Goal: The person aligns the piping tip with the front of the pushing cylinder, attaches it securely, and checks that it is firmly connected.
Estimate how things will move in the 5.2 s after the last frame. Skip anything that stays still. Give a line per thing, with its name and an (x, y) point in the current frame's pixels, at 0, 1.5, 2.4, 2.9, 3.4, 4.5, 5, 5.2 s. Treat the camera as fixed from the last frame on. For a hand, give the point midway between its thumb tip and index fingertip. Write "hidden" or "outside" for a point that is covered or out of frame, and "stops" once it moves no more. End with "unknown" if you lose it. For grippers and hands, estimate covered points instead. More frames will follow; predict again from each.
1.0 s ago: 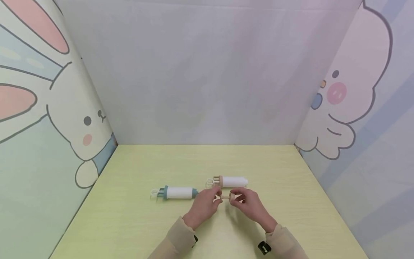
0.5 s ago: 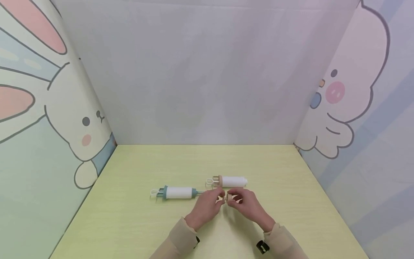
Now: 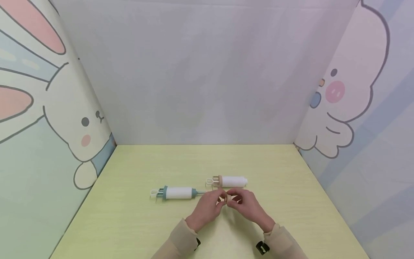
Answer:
pink coupler ring: (228, 198) (232, 199) (230, 199) (231, 200) (232, 199) (238, 198) stops
long thin pink piping tip: (228, 199) (236, 200) (235, 201) (237, 201) (237, 201) (245, 201) stops
left hand: (227, 203) (232, 203) (230, 203) (232, 204) (232, 204) (227, 179) (233, 181) (234, 183)
right hand: (226, 201) (228, 201) (227, 203) (229, 203) (229, 203) (236, 201) (240, 201) (240, 201)

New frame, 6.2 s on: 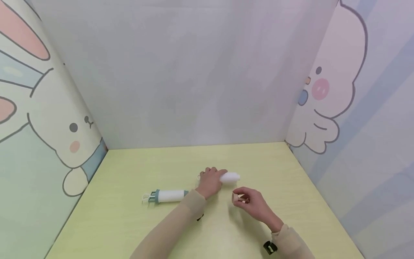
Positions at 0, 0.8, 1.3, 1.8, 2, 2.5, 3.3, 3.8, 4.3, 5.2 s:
white piping cylinder with pink plunger cap: (222, 178) (214, 184) (213, 188) (212, 190) stops
left hand: (225, 179) (216, 186) (215, 190) (215, 192) (216, 193) stops

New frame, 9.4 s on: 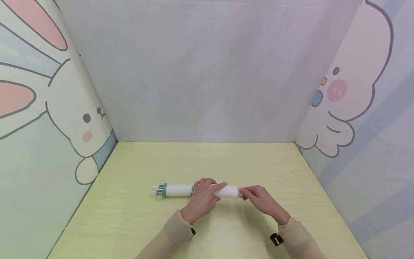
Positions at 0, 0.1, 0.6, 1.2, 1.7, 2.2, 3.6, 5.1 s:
white piping cylinder with pink plunger cap: (221, 191) (221, 191) (221, 190) (221, 189) (221, 188) (223, 187) (235, 186) (233, 190)
pink coupler ring: (240, 192) (240, 192) (240, 191) (241, 190) (240, 189) (242, 189) (253, 187) (251, 190)
long thin pink piping tip: hidden hidden (248, 192) (248, 191) (247, 190) (249, 190) (260, 188) (258, 191)
right hand: (241, 196) (240, 193) (241, 195) (240, 194) (239, 193) (241, 192) (253, 188) (251, 191)

